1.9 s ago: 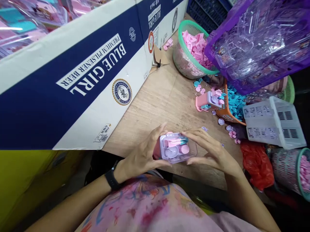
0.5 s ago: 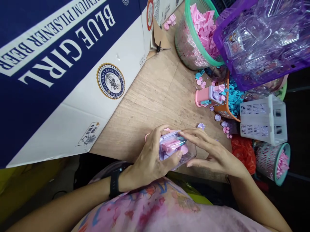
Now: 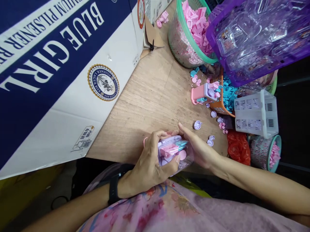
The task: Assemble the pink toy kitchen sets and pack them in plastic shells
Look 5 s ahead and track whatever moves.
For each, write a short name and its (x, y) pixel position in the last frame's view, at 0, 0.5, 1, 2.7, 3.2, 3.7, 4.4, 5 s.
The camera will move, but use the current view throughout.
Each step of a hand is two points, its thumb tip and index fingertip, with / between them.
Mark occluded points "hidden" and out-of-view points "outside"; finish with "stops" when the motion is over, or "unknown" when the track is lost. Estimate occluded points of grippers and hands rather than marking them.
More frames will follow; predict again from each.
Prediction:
pink toy kitchen set with dishes: (205, 92) (205, 92) (205, 92) (201, 93) (163, 101) (157, 104) (145, 113) (154, 130)
clear plastic shell: hidden hidden hidden hidden hidden hidden (184, 134) (198, 138)
right hand: (175, 122)/(168, 137) (172, 133)/(175, 138) (172, 133)/(176, 138) (209, 98)/(219, 93) (186, 105)/(196, 89) (204, 80)/(205, 78) (195, 131)/(192, 127) (190, 146)/(200, 126)

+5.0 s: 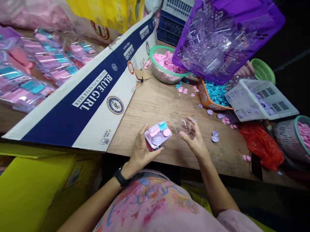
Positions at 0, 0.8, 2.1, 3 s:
pink toy kitchen set with dishes: (158, 136) (167, 140) (168, 148) (167, 152)
clear plastic shell: (183, 127) (156, 133) (157, 138) (160, 142)
left hand: (159, 146)/(146, 125) (161, 149)/(145, 125) (157, 137)/(150, 128) (156, 134)/(152, 130)
right hand: (176, 133)/(183, 118) (157, 146)/(157, 120) unknown

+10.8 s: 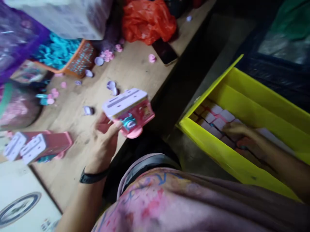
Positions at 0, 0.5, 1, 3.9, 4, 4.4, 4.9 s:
pink toy kitchen base with lilac top: (130, 113) (53, 148) stops
pink toy kitchen base with lilac top: hidden hidden (213, 105) hidden (68, 145) stops
pink toy kitchen base with lilac top: hidden hidden hidden (232, 101) (232, 96) (139, 140) (80, 155)

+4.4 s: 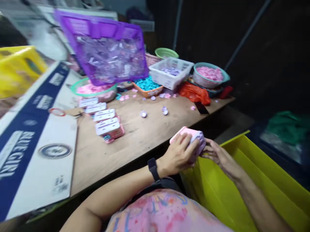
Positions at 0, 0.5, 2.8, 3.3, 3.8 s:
pink toy kitchen base with lilac top: (190, 140) (139, 135) hidden hidden hidden
yellow cardboard box: (247, 187) (247, 187) (247, 187) (254, 178) (261, 170)
left hand: (195, 159)/(201, 141) (137, 128)/(136, 114) (227, 177)/(236, 169) unknown
right hand: (210, 141)/(198, 139) (141, 140)/(145, 120) unknown

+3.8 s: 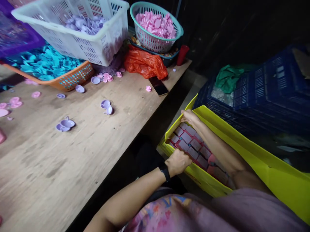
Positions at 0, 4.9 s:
yellow cardboard box: (223, 158) (215, 149)

